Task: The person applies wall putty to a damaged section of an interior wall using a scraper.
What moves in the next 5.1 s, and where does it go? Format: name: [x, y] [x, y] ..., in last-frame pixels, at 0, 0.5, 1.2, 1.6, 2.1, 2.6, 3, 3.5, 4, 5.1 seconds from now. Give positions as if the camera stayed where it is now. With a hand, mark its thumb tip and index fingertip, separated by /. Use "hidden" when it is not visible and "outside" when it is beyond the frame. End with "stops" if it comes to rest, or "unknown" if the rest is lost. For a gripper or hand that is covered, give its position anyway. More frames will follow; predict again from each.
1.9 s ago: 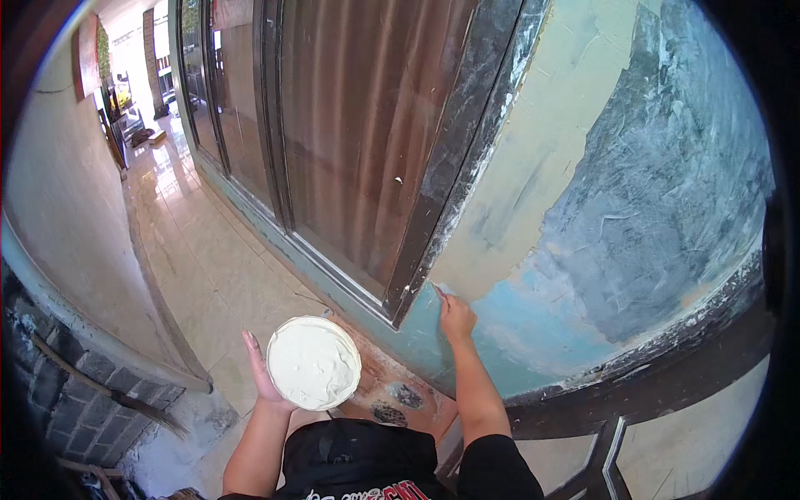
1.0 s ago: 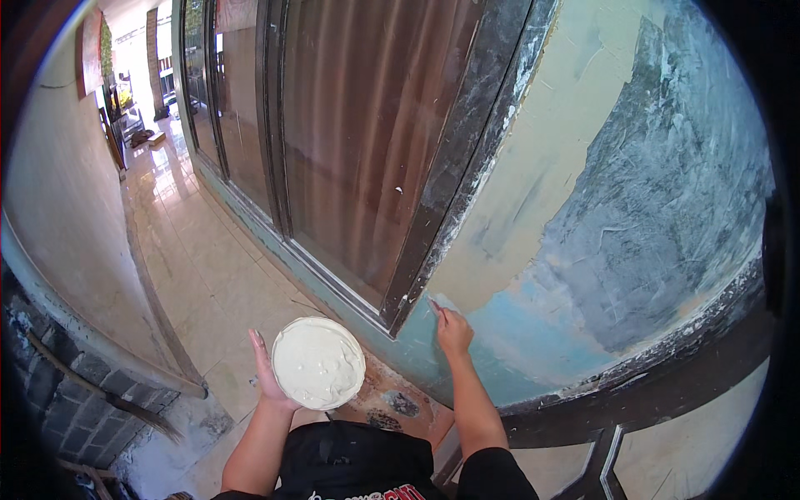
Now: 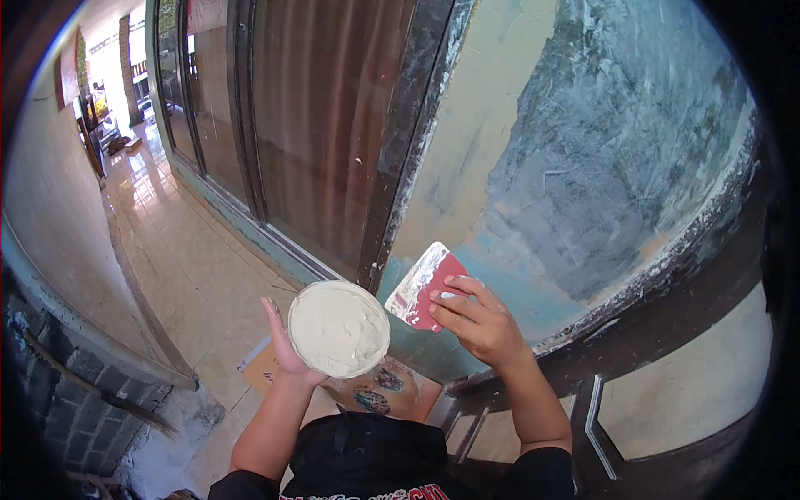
round tub of white putty: [339, 329] [343, 333] [337, 320] [325, 313] [314, 313] [317, 313] [309, 316] [305, 313] [301, 310] [292, 328]
red plastic putty scraper: [428, 289] [424, 312] [431, 301] [414, 298] [403, 294] [430, 275] [420, 270] [420, 268] [413, 276] [419, 269]
left hand: [261, 299]/[336, 285] [261, 304]/[341, 288] [253, 289]/[331, 271] [244, 278]/[321, 264] [238, 276]/[313, 265] [247, 283]/[315, 272] [244, 295]/[298, 279] unknown
right hand: [448, 323]/[436, 310] [439, 355]/[429, 340] [447, 341]/[434, 322] [431, 334]/[419, 316] [421, 327]/[412, 308] [436, 281]/[436, 275] [422, 272]/[425, 270] [421, 272]/[424, 269] [416, 279]/[416, 278] [424, 272]/[427, 270]

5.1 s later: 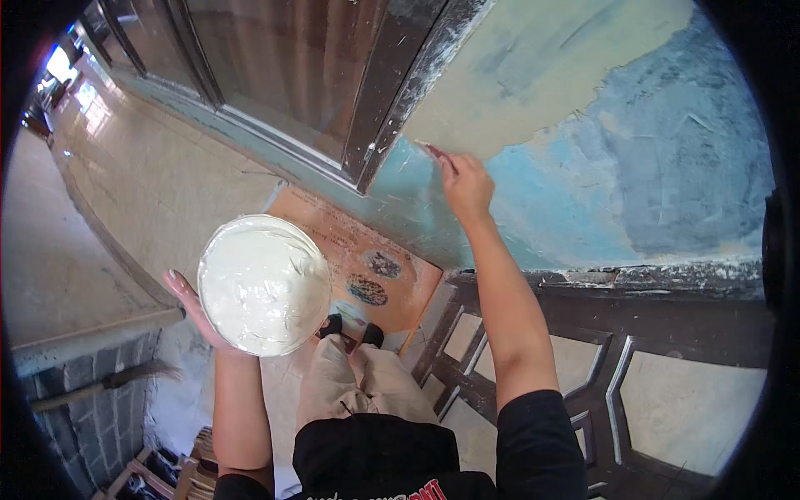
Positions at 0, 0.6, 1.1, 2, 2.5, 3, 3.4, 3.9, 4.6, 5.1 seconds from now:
round tub of white putty: [265, 285] [259, 295] [273, 286] [285, 252] [280, 249] [285, 255] [290, 258] [300, 239] [269, 237] [271, 236]
red plastic putty scraper: [439, 156] [451, 156] [453, 156] [409, 241] [388, 242] [392, 245] [403, 241] [433, 213] [462, 181] [457, 176]
left hand: [169, 277]/[225, 236] [164, 300]/[214, 256] [178, 284]/[229, 239] [183, 212]/[275, 180] [177, 213]/[268, 182] [180, 212]/[271, 185] [179, 211]/[279, 184] [193, 192]/[287, 168] [172, 203]/[248, 178] [180, 206]/[251, 181]
right hand: [446, 161]/[449, 158] [454, 162]/[458, 163] [461, 167]/[464, 166] [436, 292]/[425, 273] [419, 292]/[403, 277] [422, 290]/[408, 271] [432, 288]/[420, 265] [460, 255]/[455, 238] [474, 191]/[476, 188] [467, 180]/[470, 176]

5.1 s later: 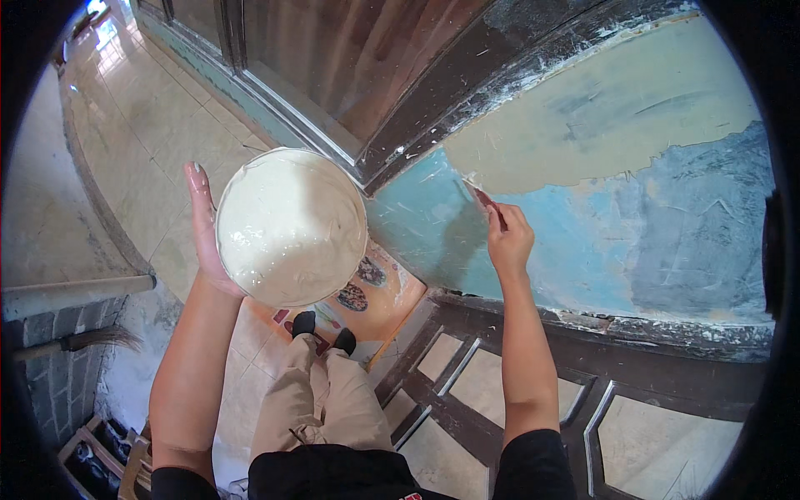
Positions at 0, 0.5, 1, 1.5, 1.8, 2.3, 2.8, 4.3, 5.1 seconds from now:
round tub of white putty: [291, 227] [295, 233] [285, 238] [282, 235] [286, 230] [285, 229] [283, 228] [331, 272] [360, 289]
red plastic putty scraper: [485, 201] [485, 189] [491, 189] [489, 195] [497, 188] [493, 194] [510, 194] [570, 254] [568, 288]
left hand: [187, 167]/[281, 157] [185, 177]/[282, 163] [175, 184]/[267, 169] [166, 187]/[255, 165] [166, 181]/[258, 162] [163, 177]/[256, 161] [157, 169]/[255, 152] [146, 142]/[345, 135] [175, 159]/[385, 168]
right hand: [494, 208]/[498, 205] [492, 197]/[497, 194] [495, 198]/[499, 194] [494, 206]/[499, 202] [499, 195]/[503, 193] [501, 204]/[503, 201] [516, 203]/[521, 202] [551, 342]/[570, 318] [555, 343]/[579, 329]

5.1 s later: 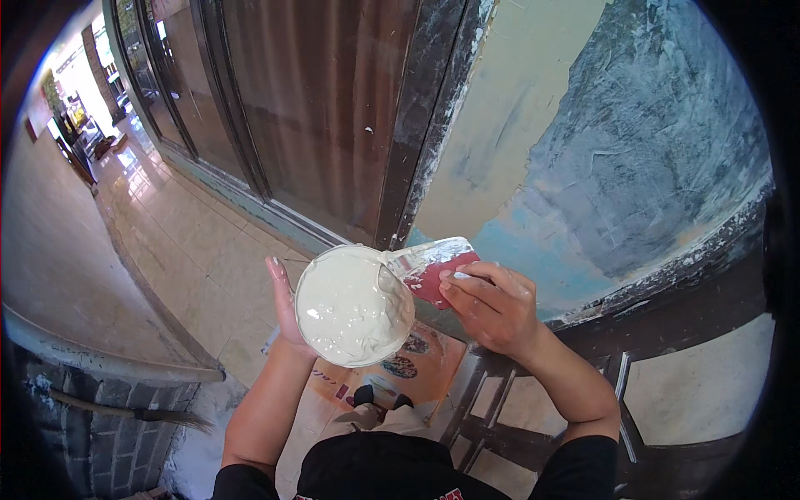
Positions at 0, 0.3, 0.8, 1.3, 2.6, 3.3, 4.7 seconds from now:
round tub of white putty: [355, 305] [365, 310] [350, 318] [305, 302] [329, 327] [328, 333] [329, 335]
red plastic putty scraper: [435, 270] [436, 270] [491, 217] [475, 269] [469, 264] [474, 262] [477, 256]
left hand: [265, 259]/[353, 248] [271, 260]/[367, 249] [264, 278]/[346, 268] [236, 272]/[289, 262] [256, 298]/[313, 289] [259, 303]/[310, 295] [255, 305]/[311, 297]
right hand: [455, 304]/[443, 286] [452, 300]/[441, 286] [502, 235]/[502, 224] [480, 274]/[482, 271] [474, 264]/[477, 263] [480, 265]/[482, 262] [480, 261]/[481, 258]

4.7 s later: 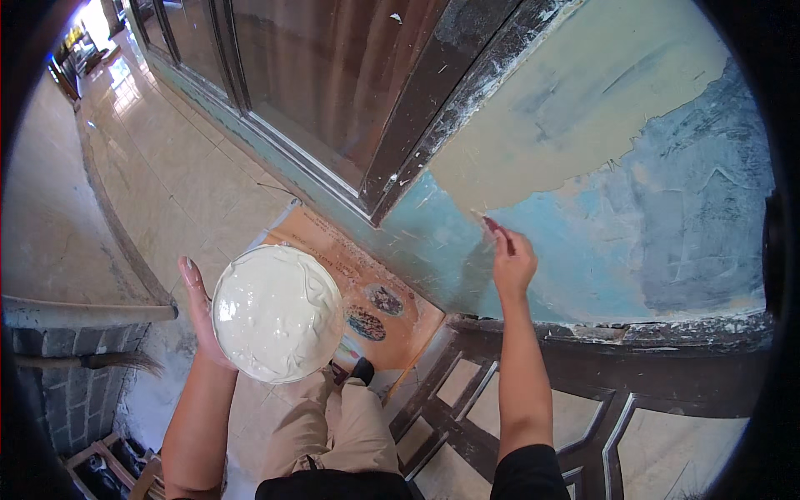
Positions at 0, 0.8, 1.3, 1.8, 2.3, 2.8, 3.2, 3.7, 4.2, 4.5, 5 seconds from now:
round tub of white putty: [278, 314] [311, 315] [359, 309] [365, 328] [364, 315] [388, 290] [371, 270] [307, 287] [322, 300] [326, 314] [328, 321]
red plastic putty scraper: [495, 229] [548, 243] [649, 336] [683, 384] [655, 366] [636, 327] [646, 234] [499, 245] [493, 248] [504, 236] [495, 243]
left hand: [175, 260]/[258, 252] [194, 250]/[301, 237] [159, 192]/[394, 179] [89, 160]/[443, 134] [83, 135]/[444, 116] [131, 122]/[460, 128] [164, 161]/[380, 134] [183, 231]/[289, 203] [219, 246]/[306, 236] [227, 261]/[311, 250] [228, 271]/[308, 255]
right hand: [498, 236]/[501, 233] [561, 251]/[564, 246] [629, 412]/[649, 393] [638, 456]/[654, 451] [632, 409]/[663, 425] [623, 374]/[656, 374] [650, 267]/[659, 260] [507, 250]/[510, 248] [502, 253]/[504, 250] [508, 244]/[511, 243] [499, 248]/[503, 247]

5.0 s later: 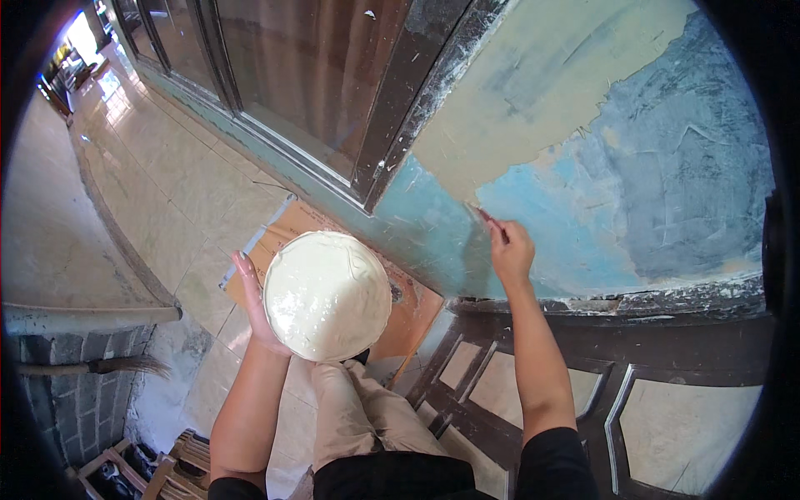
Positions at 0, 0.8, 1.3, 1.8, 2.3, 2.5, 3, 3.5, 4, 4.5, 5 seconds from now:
round tub of white putty: [326, 296] [327, 296] [349, 287] [430, 251] [481, 244] [488, 243] [448, 236] [419, 232] [332, 265] [336, 274] [329, 281]
red plastic putty scraper: [489, 220] [494, 219] [510, 237] [637, 266] [693, 295] [692, 296] [671, 291] [616, 206] [504, 209] [500, 209] [501, 198]
left hand: [232, 253]/[306, 235] [228, 250]/[309, 232] [245, 239]/[332, 218] [257, 168]/[438, 154] [224, 110]/[498, 112] [221, 96]/[510, 104] unknown
right hand: [493, 224]/[496, 223] [497, 223]/[501, 224] [520, 240]/[522, 238] [638, 321]/[655, 308] [674, 367]/[687, 346] [674, 355]/[692, 337] [661, 336]/[686, 323] [623, 232]/[634, 225] [506, 212]/[510, 210] stops

